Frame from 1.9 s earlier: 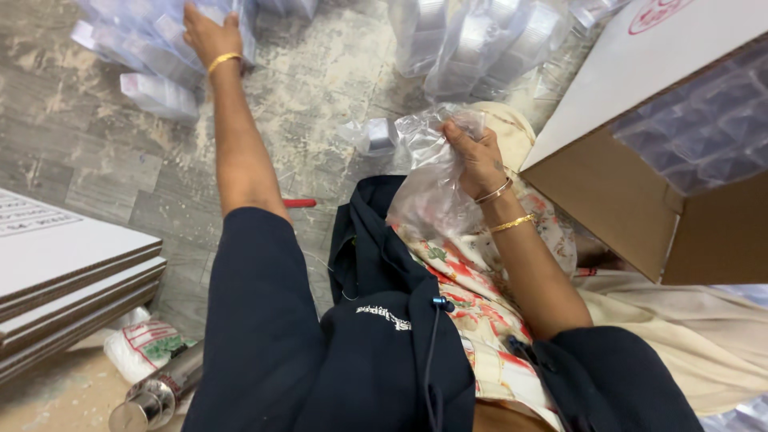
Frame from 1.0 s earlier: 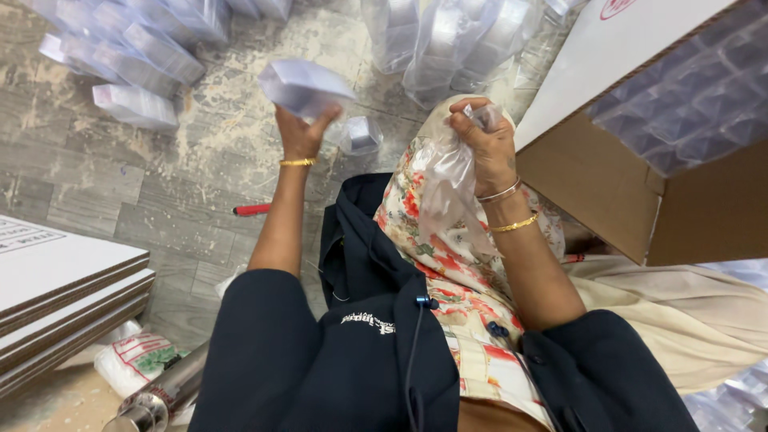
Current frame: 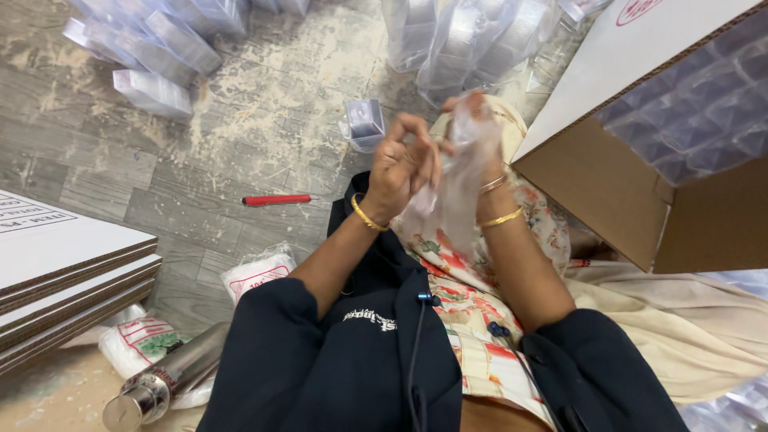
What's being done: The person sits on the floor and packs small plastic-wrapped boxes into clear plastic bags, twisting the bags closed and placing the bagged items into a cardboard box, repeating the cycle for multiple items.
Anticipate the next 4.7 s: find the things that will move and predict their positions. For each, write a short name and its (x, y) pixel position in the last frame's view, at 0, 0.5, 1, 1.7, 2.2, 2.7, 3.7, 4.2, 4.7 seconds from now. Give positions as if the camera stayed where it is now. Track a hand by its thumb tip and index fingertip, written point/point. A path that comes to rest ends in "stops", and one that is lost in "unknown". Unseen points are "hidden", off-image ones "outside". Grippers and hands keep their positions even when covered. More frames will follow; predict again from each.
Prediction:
bunch of clear plastic bags: (454, 174) (440, 177) (398, 145) (445, 162) (458, 163) (478, 154) (447, 165) stops
stack of clear plastic boxes: (365, 120) (365, 120) (388, 89) (416, 53) stops
bagged stack of clear boxes: (366, 139) (366, 139) (391, 112) (415, 84) (409, 87) (409, 87) hidden hidden hidden
stack of clear plastic boxes: hidden hidden hidden hidden hidden (319, 10) (379, 118) stops
left hand: (421, 141)/(423, 136) (436, 140)/(441, 134) (333, 108)/(330, 98) (392, 70)/(396, 62) unknown
right hand: (470, 97)/(455, 114) (465, 103)/(447, 113) (396, 105)/(400, 110) (457, 120)/(475, 92) (476, 105)/(464, 106) (471, 126)/(476, 114) (455, 112)/(473, 109) (463, 114)/(469, 111) (460, 117)/(473, 110)

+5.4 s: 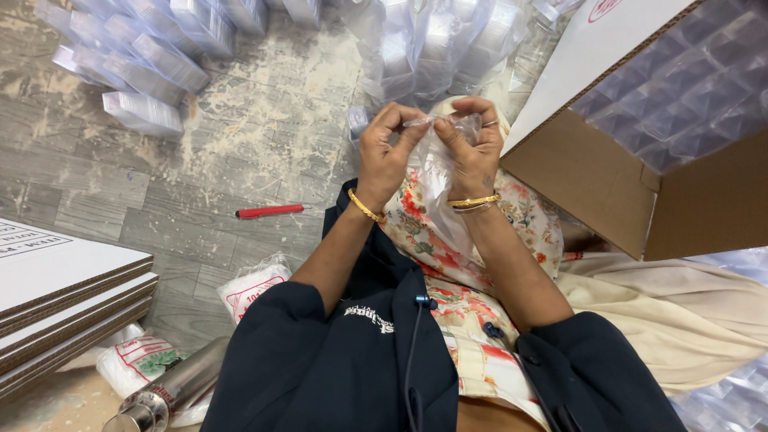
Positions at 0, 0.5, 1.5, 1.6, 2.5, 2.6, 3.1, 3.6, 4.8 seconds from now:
bunch of clear plastic bags: (434, 170) (436, 189) (385, 183) (379, 160) (421, 165) (415, 163) (442, 163) (457, 176) (458, 173)
stack of clear plastic boxes: (142, 113) (142, 113) (142, 113) (142, 113) (145, 115) (148, 114) (274, 129) (350, 117) (360, 120)
left hand: (428, 124)/(423, 124) (425, 140)/(428, 138) (352, 144)/(347, 136) (345, 124)/(336, 119) (134, 81)/(56, 86) (140, 88)/(87, 86) (304, 133)/(256, 113) (370, 143)/(341, 107) (438, 153)/(424, 132)
right hand: (438, 123)/(456, 109) (451, 113)/(445, 122) (410, 142)/(419, 146) (393, 121)/(397, 126) (425, 127)/(425, 110) (429, 124)/(427, 118) (435, 122)/(437, 125) (435, 126)/(445, 117) (449, 127)/(457, 119)

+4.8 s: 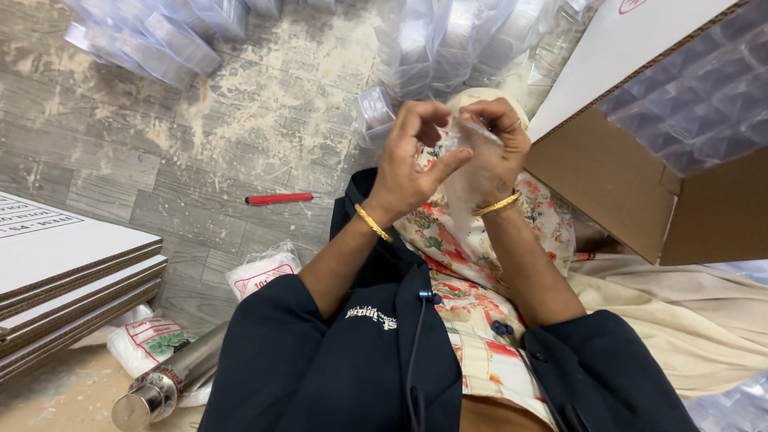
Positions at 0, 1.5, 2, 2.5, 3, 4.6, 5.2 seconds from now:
bunch of clear plastic bags: (473, 168) (379, 116) hidden hidden hidden hidden hidden
stack of clear plastic boxes: (414, 50) (414, 50) (401, 43) (356, 119) (329, 153) hidden hidden
stack of clear plastic boxes: (376, 109) (377, 113) (340, 103) (321, 112) (295, 171) hidden hidden
left hand: (454, 146)/(441, 125) (346, 121)/(332, 111) (361, 123)/(325, 91) (343, 134)/(334, 106) (307, 133)/(290, 123) outside (392, 25)/outside
right hand: (466, 119)/(475, 112) (402, 114)/(409, 94) (387, 65)/(425, 20) (360, 153)/(347, 110) (340, 170)/(321, 132) outside outside

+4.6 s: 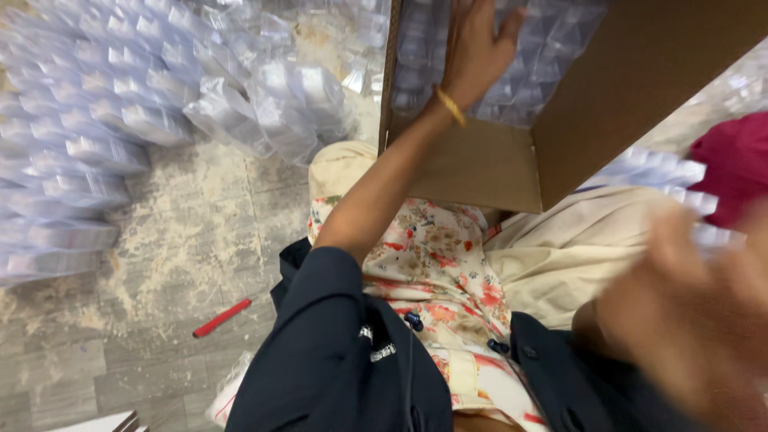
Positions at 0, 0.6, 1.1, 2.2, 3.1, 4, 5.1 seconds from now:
tall bagged bundle of clear boxes: (283, 110) (283, 110) (302, 113) (255, 230) (512, 86) hidden hidden
tall bagged bundle of clear boxes: (228, 116) (228, 116) (239, 114) (212, 251) (450, 79) hidden hidden
left hand: (523, 9)/outside (242, 127)/(184, 106) (288, 131)/(246, 96) (255, 228)/(242, 217) (463, 158)/(443, 106) (256, 289)/(247, 281) (266, 368)/(260, 369)
right hand: (651, 307)/(700, 272) outside/(597, 428) (286, 144)/(331, 108) (265, 228)/(247, 205) (493, 146)/(480, 138) (387, 199)/(384, 192) (385, 203)/(392, 197)

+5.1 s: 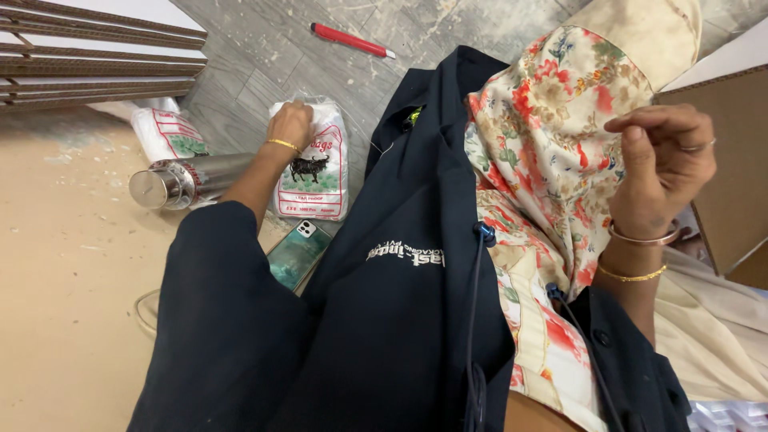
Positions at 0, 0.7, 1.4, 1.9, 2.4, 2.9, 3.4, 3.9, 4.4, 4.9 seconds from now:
bunch of translucent white plastic bags: hidden hidden (379, 19) (506, 12) (500, 29) (525, 64) (565, 78) (584, 85) (572, 91) (588, 76)
left hand: (313, 124)/(308, 119) (289, 100)/(286, 99) outside outside (496, 28)/(501, 22) (507, 79)/(515, 67) outside outside outside (616, 28)/(599, 35)
right hand: (631, 123)/(643, 127) (590, 110)/(601, 108) (432, 85)/(447, 48) (569, 26)/(575, 24) (470, 153)/(461, 124) (748, 336)/outside (627, 71)/(623, 78) (630, 63)/(624, 68) (632, 40)/(640, 41) (643, 31)/(645, 33)

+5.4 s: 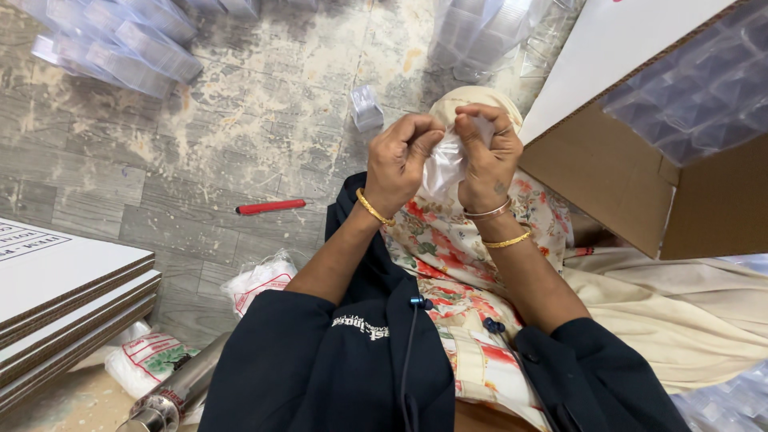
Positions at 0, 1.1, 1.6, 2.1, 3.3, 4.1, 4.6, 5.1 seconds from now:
bunch of translucent white plastic bags: (444, 164) (385, 114) (415, 108) (454, 154) (467, 186) (381, 109) (455, 137) (472, 157)
stack of clear plastic boxes: (366, 108) (364, 110) (354, 116) (354, 116) (354, 116) (359, 123) (407, 46) (419, 27)
stack of clear plastic boxes: hidden hidden hidden (319, 15) (347, 95) (354, 99) (405, 9) outside
left hand: (439, 129)/(433, 127) (341, 94)/(339, 96) unknown
right hand: (459, 120)/(466, 117) (387, 107)/(390, 91) (441, 86)/(442, 75) (466, 97)/(465, 102) (437, 131)/(429, 119) (374, 92)/(379, 96) (451, 128)/(478, 90) (471, 126)/(477, 112)

